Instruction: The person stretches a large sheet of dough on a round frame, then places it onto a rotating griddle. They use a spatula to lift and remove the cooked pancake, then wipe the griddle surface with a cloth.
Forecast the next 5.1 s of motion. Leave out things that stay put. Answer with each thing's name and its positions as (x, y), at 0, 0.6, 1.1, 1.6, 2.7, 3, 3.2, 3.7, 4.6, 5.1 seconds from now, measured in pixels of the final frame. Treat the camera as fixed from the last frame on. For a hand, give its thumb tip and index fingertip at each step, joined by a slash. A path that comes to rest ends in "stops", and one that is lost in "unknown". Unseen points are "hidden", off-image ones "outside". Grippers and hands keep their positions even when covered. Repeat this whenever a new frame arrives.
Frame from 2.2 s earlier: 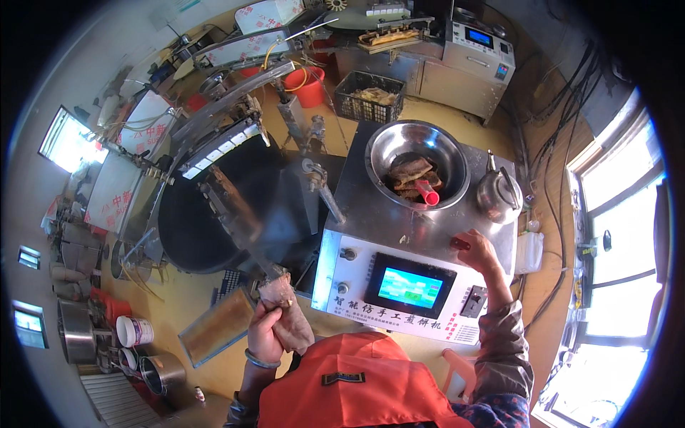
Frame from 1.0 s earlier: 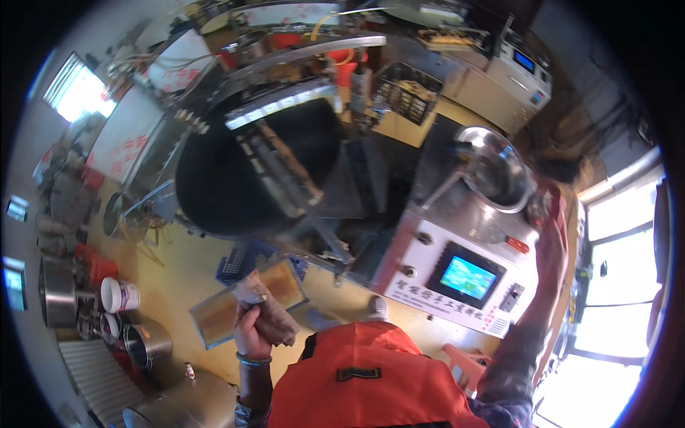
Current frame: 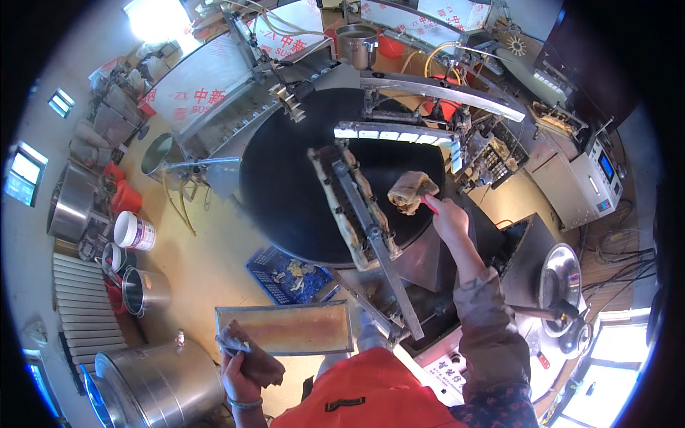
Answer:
red-handled cloth oiling swab: (414, 193) (302, 181) (392, 163) (377, 155) (375, 161) (385, 230) (352, 237) (309, 241) (280, 225) (239, 225)
folded brownish wiping cloth: (252, 355) (221, 366) (214, 360) (208, 366) (210, 353) (216, 346) (213, 350) (205, 350) (208, 355) (202, 355)
left hand: (242, 357)/(236, 335) (207, 365)/(206, 355) (201, 360)/(209, 354) (195, 368)/(207, 362) (197, 351)/(197, 339) (202, 347)/(197, 333) (201, 351)/(196, 336) (195, 352)/(190, 339) (192, 354)/(193, 344) (188, 352)/(193, 343)
right hand: (439, 213)/(430, 199) (313, 188)/(318, 191) (394, 172)/(400, 177) (376, 158)/(382, 164) (379, 173)/(381, 174) (401, 247)/(398, 237) (365, 248)/(365, 244) (319, 247)/(321, 249) (280, 234)/(281, 233) (254, 241)/(249, 229)

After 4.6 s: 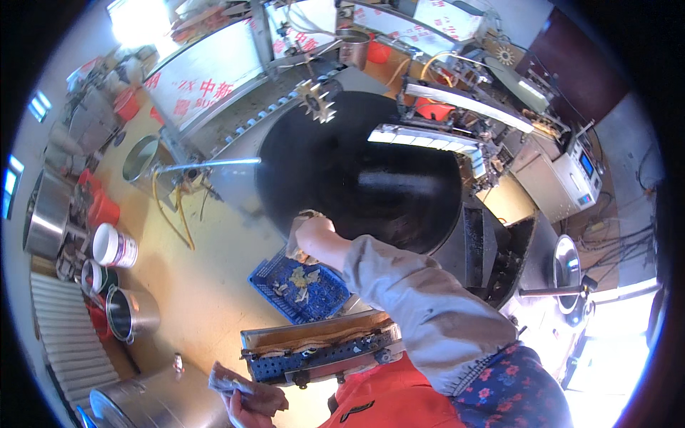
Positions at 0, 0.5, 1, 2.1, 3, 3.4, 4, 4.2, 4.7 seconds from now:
red-handled cloth oiling swab: (303, 233) (263, 234) (529, 340) (566, 289) stops
folded brownish wiping cloth: (249, 391) (246, 396) (376, 395) (522, 420) outside outside outside outside outside
left hand: (231, 393)/(227, 380) (224, 392)/(225, 378) (326, 370)/(320, 341) (469, 391)/(469, 373) outside/(304, 421) (289, 421)/(273, 399) (320, 405)/(308, 376) (334, 403)/(336, 378) (444, 422)/(451, 405)
right hand: (308, 243)/(306, 243) (287, 252)/(279, 239) (531, 376)/(539, 359) (537, 340)/(540, 335) (379, 389)/(369, 384) (439, 204)/(440, 206) (439, 227)/(437, 207) (433, 368)/(402, 341) outside/(456, 420)

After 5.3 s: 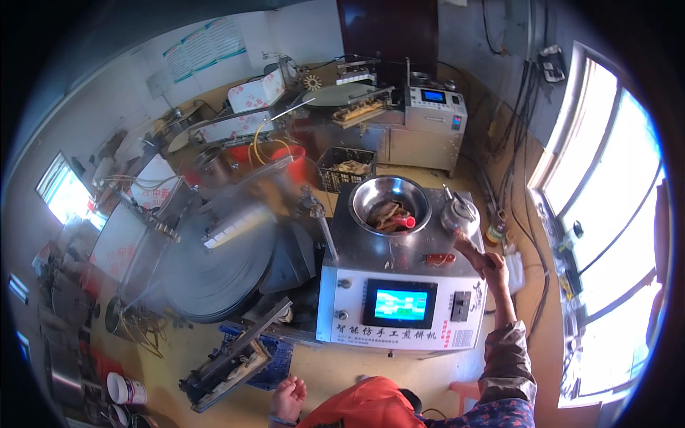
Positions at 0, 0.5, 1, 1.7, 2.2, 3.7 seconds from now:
folded brownish wiping cloth: (472, 253) (465, 251) (456, 272) hidden hidden hidden
left hand: (292, 384)/(292, 379) (296, 394)/(294, 389) (241, 419)/(242, 414) outside outside (88, 355)/(89, 355)
right hand: (486, 268)/(486, 254) (478, 262)/(484, 249) (393, 323)/(394, 317) (158, 392)/(155, 391) (113, 377)/(115, 376) (78, 307)/(80, 307)

